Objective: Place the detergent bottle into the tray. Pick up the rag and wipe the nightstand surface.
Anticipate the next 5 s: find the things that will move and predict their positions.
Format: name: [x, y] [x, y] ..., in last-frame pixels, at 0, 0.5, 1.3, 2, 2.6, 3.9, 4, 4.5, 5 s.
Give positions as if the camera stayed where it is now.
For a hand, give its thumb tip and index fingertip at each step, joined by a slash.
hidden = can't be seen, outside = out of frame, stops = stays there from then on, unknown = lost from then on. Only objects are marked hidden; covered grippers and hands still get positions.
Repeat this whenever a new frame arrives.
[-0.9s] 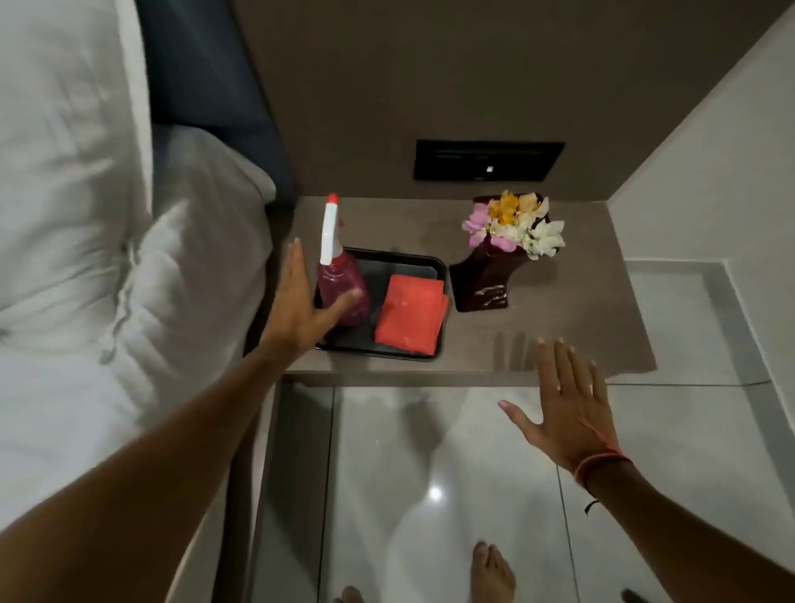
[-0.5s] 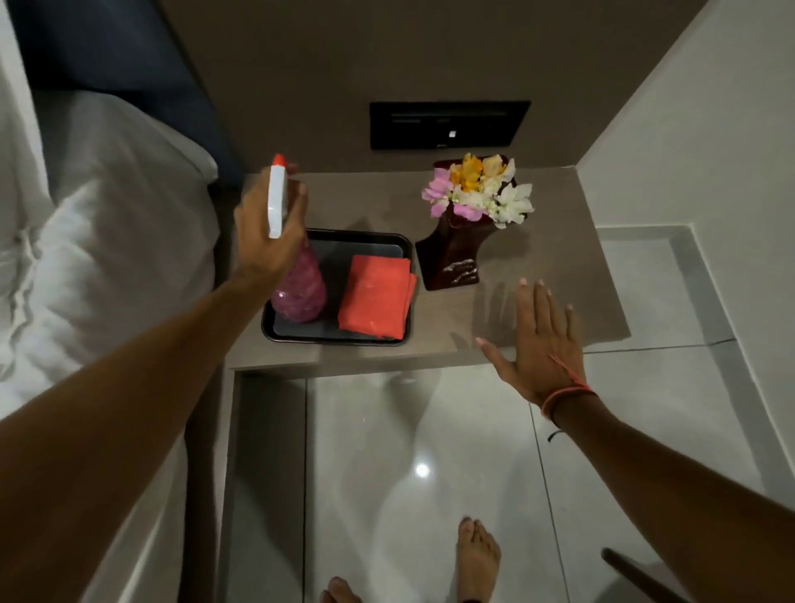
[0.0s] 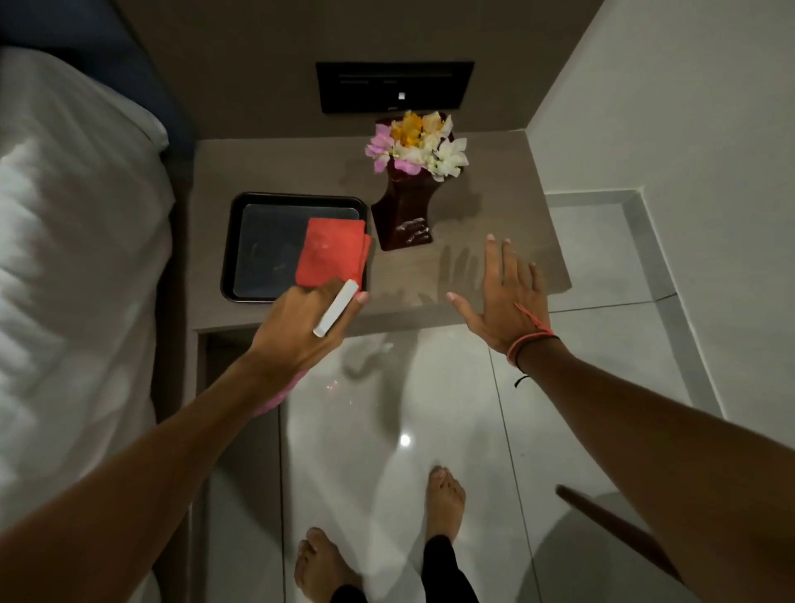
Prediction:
pink spray bottle: [296, 358] [300, 352] [242, 219] stops
red folded rag: [333, 252] [333, 252] [333, 252] [333, 259] [364, 288] [446, 176] [415, 189] [436, 239] [421, 221]
left hand: [365, 293]/[349, 305] [365, 287]/[349, 291] [219, 126]/[235, 155] [257, 302]/[195, 249] [301, 294]/[261, 240] [434, 103]/[442, 81] [432, 106]/[441, 82] [435, 102]/[443, 79] [438, 101]/[443, 80]
right hand: [452, 294]/[496, 243] [452, 320]/[493, 270] [345, 297]/[369, 253] [317, 267]/[334, 220] [364, 290]/[371, 268] [427, 215]/[453, 159] [397, 211]/[412, 171] [414, 273]/[430, 221] [394, 239]/[412, 211]

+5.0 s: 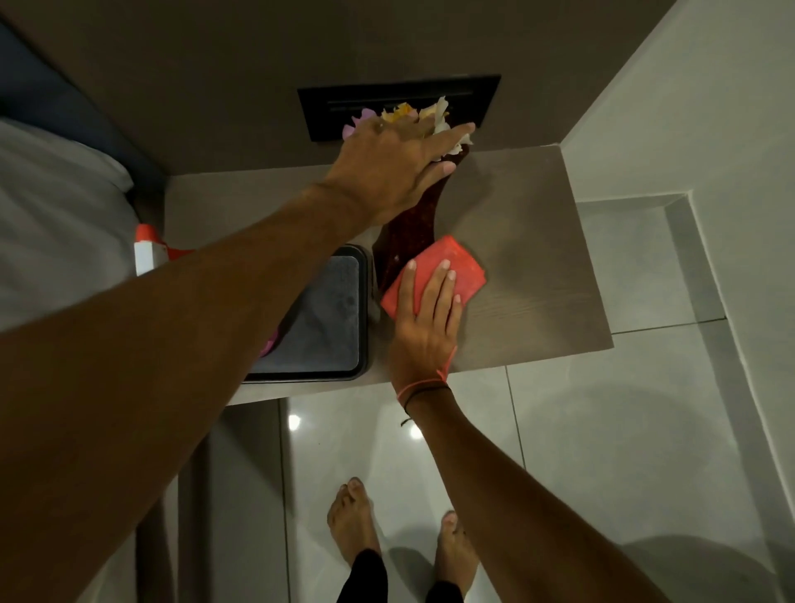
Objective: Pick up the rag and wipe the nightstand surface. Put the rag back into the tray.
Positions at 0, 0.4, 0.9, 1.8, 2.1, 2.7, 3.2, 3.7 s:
red folded rag: [434, 280] [458, 314] [410, 294] [452, 270] [435, 316] [424, 359] [349, 339] [338, 318]
left hand: [456, 162]/[463, 120] [454, 166]/[458, 124] [449, 157]/[465, 110] [452, 173]/[461, 131] [451, 202]/[463, 156] [444, 245]/[468, 202] [326, 340]/[331, 337] [328, 333]/[313, 315]
right hand: [401, 302]/[422, 269] [442, 349]/[466, 305] [373, 323]/[385, 289] [449, 291]/[457, 249] [406, 361]/[413, 309] [438, 354]/[431, 326] [368, 294]/[357, 296] [359, 329]/[386, 281]

